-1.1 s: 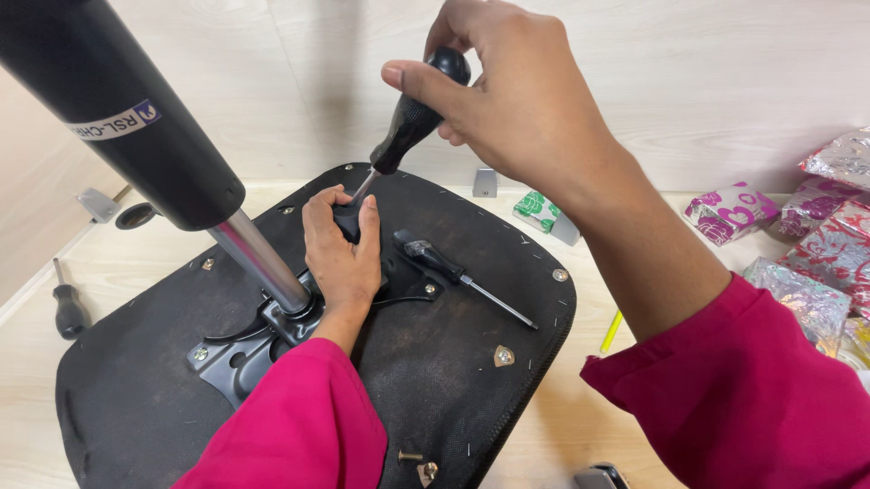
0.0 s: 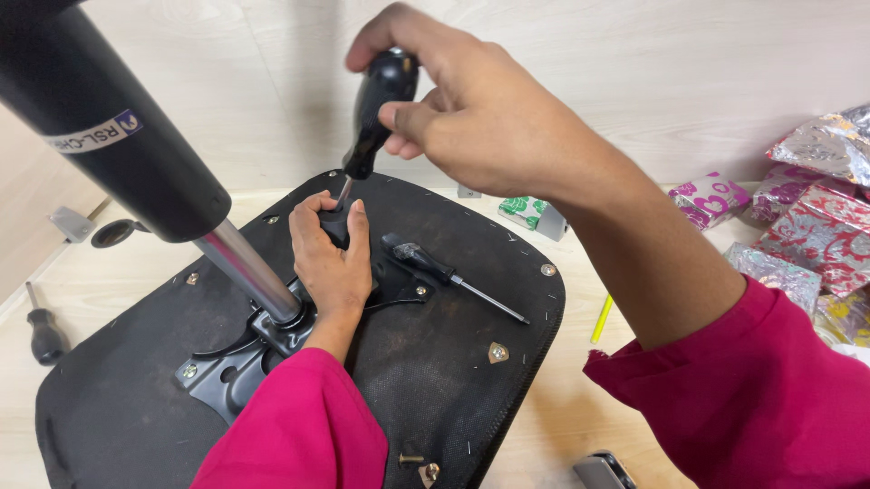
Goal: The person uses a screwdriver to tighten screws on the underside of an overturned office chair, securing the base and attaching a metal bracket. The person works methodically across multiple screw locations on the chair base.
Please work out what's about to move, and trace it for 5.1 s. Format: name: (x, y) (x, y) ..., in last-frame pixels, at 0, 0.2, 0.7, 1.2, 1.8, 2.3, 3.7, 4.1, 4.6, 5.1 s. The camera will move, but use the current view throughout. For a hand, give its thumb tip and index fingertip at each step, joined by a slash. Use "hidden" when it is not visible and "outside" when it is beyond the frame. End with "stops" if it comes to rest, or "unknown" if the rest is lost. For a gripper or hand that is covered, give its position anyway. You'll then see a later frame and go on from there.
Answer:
black-handled screwdriver: (371, 126) (373, 134) (386, 141) (371, 126) (353, 130) (369, 128) (393, 145) (447, 225) (463, 276) (485, 298)
left hand: (358, 207)/(332, 206) (361, 206)/(334, 206) (361, 206)/(334, 206) (362, 205)/(322, 197) (362, 205)/(331, 198) (362, 208)/(331, 199) (363, 206)/(331, 196) (368, 209)/(333, 198) (411, 251)/(372, 221) (475, 290)/(470, 274)
right hand: (362, 102)/(360, 64) (354, 93)/(402, 57) (379, 105)/(427, 65) (356, 97)/(378, 22) (355, 101)/(348, 49) (366, 109)/(415, 57) (398, 144)/(413, 106) (479, 248)/(480, 216) (471, 313)/(482, 292) (497, 331)/(499, 296)

